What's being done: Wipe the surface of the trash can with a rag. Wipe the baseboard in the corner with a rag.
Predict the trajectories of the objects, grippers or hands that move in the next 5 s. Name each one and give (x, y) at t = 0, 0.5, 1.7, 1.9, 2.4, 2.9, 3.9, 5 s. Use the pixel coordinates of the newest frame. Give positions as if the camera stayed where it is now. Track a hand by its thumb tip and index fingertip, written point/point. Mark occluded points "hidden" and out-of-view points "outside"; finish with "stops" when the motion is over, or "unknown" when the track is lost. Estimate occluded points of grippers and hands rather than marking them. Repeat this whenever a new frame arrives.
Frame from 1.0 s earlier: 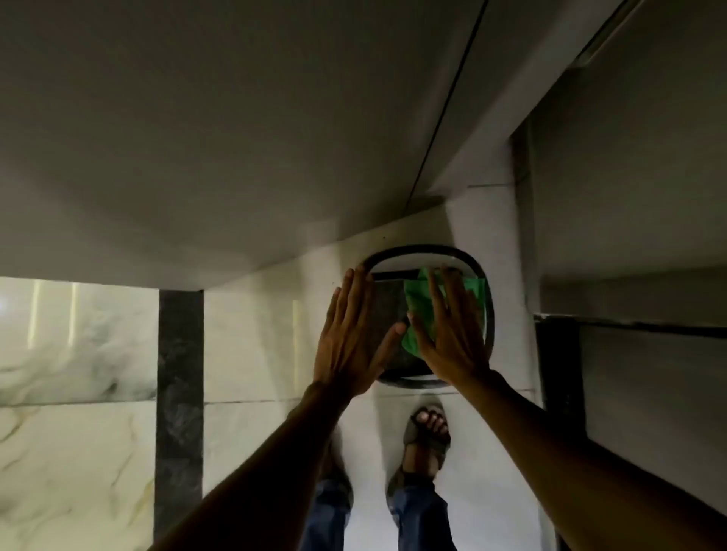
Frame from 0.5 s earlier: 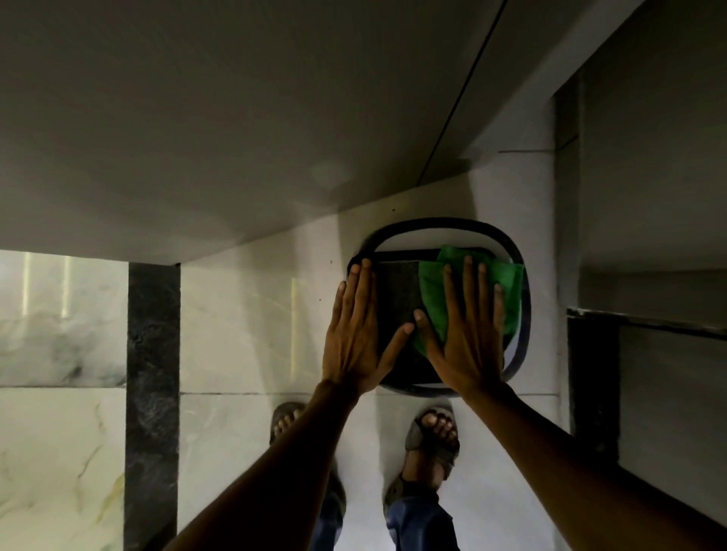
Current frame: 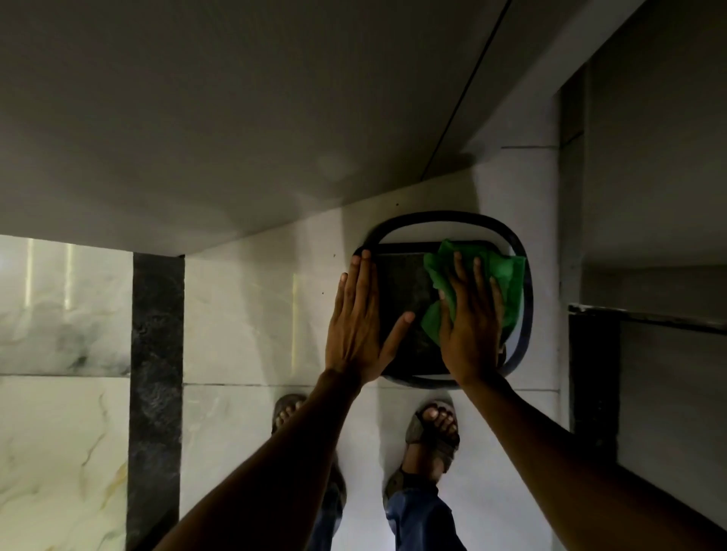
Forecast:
green cleaning rag: (475, 290) (423, 301) (81, 436) (101, 438) (124, 445) (150, 480) (147, 383) (150, 337)
left hand: (409, 308)/(365, 258) (349, 333)/(306, 284) (115, 499)/(73, 507) (134, 504)/(96, 516) (145, 516)/(120, 527) (140, 525)/(123, 526) (149, 465)/(124, 470) (149, 438)/(128, 436)
right hand: (443, 297)/(454, 264) (442, 282)/(447, 256) (86, 419)/(102, 389) (111, 419)/(109, 398) (128, 442)/(110, 423) (179, 479)/(150, 484) (163, 383)/(144, 360) (160, 336)/(147, 309)

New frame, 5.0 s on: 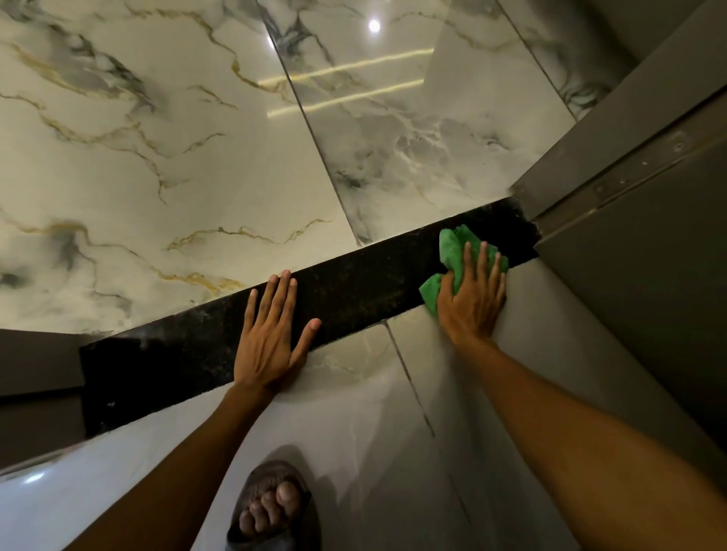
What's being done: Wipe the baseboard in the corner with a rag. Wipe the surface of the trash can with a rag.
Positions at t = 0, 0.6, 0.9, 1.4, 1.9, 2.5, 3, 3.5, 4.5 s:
green cleaning rag: (461, 268) (390, 275) (321, 285) (231, 327) (291, 342) (394, 301) outside hidden outside
left hand: (314, 317)/(290, 279) (235, 338)/(202, 301) (195, 355)/(156, 322) (174, 367)/(137, 337) (223, 362)/(191, 324) (242, 336)/(208, 285) unknown
right hand: (449, 273)/(473, 245) (373, 285)/(392, 248) (299, 295)/(311, 254) (227, 353)/(202, 320) (285, 358)/(276, 325) (413, 277)/(399, 284) outside unknown

